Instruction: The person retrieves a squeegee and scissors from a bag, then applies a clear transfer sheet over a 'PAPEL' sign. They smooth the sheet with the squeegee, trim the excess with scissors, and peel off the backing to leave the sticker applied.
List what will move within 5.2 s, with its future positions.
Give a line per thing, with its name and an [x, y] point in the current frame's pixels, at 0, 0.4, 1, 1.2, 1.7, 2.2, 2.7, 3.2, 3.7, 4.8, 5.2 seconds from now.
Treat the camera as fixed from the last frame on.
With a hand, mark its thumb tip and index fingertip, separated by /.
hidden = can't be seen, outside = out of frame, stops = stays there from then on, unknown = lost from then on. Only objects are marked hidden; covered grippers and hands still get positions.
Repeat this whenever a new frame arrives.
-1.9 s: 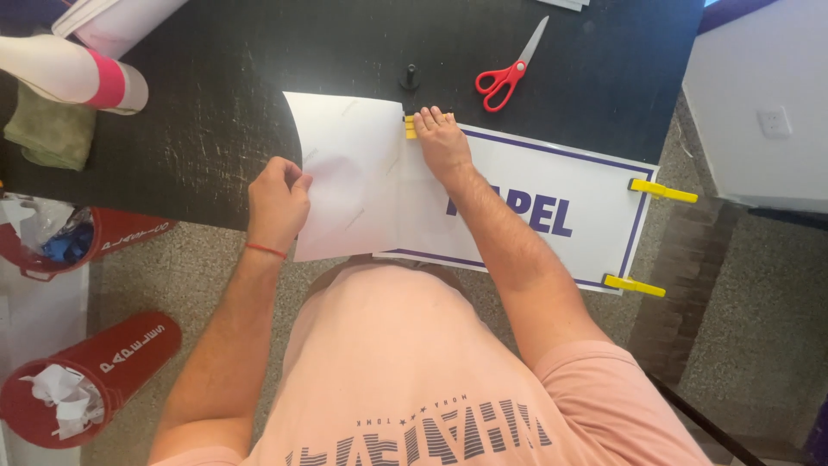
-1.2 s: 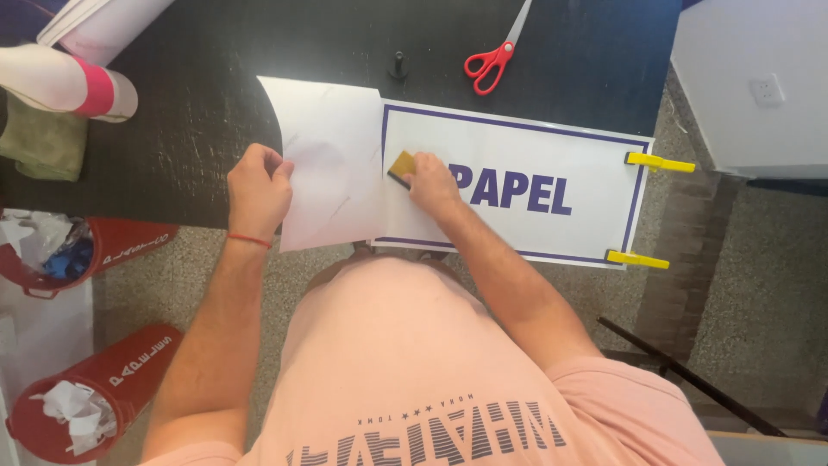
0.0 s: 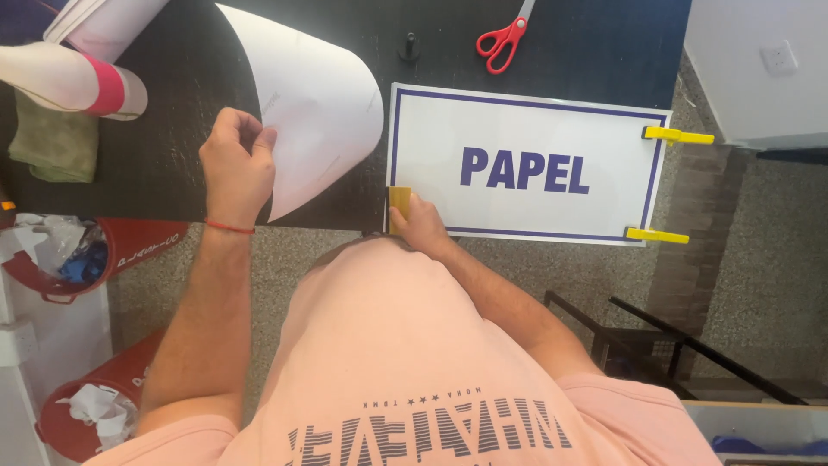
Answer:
white backing paper sheet: [314, 106] [254, 60] [253, 58] [251, 55] [243, 55] [240, 57] [235, 65] [256, 98] [241, 87] stops
yellow squeegee: [400, 205] [437, 179] [413, 161] [429, 138] [421, 114] [405, 101] [426, 164] [402, 206] [400, 224] [487, 224] [437, 171]
left hand: [266, 129]/[259, 128] [200, 101]/[190, 104] [192, 90]/[184, 93] [188, 88]/[179, 93] [185, 82]/[176, 86] [184, 83]/[174, 87] [184, 100]/[174, 101] [215, 140]/[183, 143] [374, 213]/[364, 191] [481, 229]/[474, 225] [439, 178]/[430, 179]
right hand: [393, 210]/[405, 213] [430, 177]/[442, 187] [401, 160]/[416, 165] [418, 136]/[432, 142] [409, 107]/[423, 115] [390, 103]/[407, 107] [412, 163]/[431, 171] [395, 206]/[411, 212] [396, 229]/[406, 225] [490, 247]/[491, 228] [551, 241]/[555, 225]

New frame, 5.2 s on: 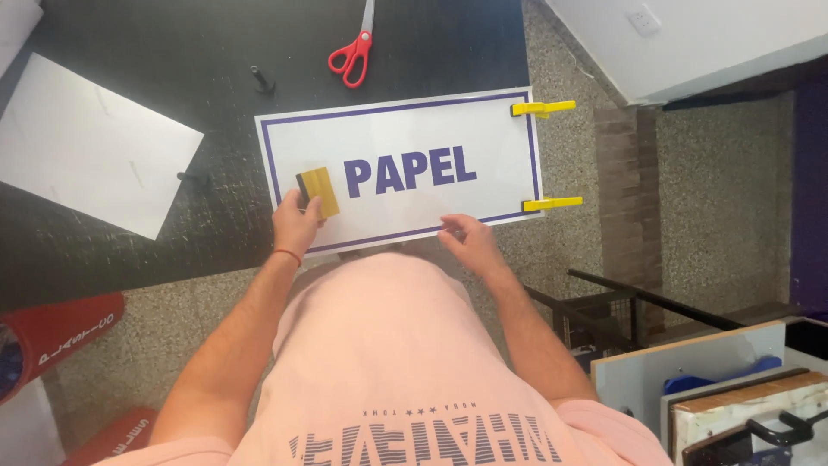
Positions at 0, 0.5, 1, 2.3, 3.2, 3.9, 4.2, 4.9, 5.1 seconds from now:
yellow spring clamp: [552, 203] [545, 206] [539, 206] [337, 274] [321, 252] [324, 271] stops
left hand: [318, 199]/[313, 202] [319, 222]/[296, 217] [324, 258]/[308, 254] [296, 281]/[296, 274] [296, 278]/[290, 277] [295, 273]/[295, 272] [311, 252]/[309, 257] [497, 217]/[485, 189] [537, 184]/[506, 161]
right hand: [440, 236]/[442, 220] [547, 222]/[552, 185] [552, 222]/[544, 207] [332, 291]/[347, 290] [311, 273]/[328, 270] [413, 300]/[429, 293] [493, 297]/[497, 294] [565, 178]/[582, 152] [557, 139]/[565, 104]

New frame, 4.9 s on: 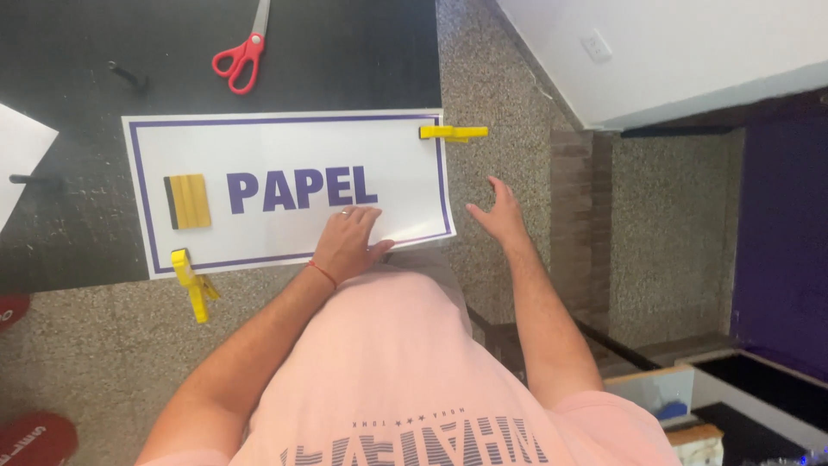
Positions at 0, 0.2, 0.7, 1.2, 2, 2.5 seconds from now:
yellow spring clamp: [453, 132] [453, 132] [441, 138] [467, 125] [454, 113] [445, 123]
white and purple PAPEL sticker: [299, 190] [299, 190] [299, 190] [299, 190] [294, 187] [247, 193]
left hand: [389, 243]/[379, 212] [432, 211]/[404, 183] [449, 176]/[422, 154] [444, 171]/[430, 168] [417, 163]/[412, 172] [222, 214]/[160, 190]
right hand: [470, 205]/[492, 179] [466, 163]/[477, 127] [456, 162]/[452, 146] [477, 142]/[477, 133] [463, 129]/[463, 103] [385, 264]/[382, 249]

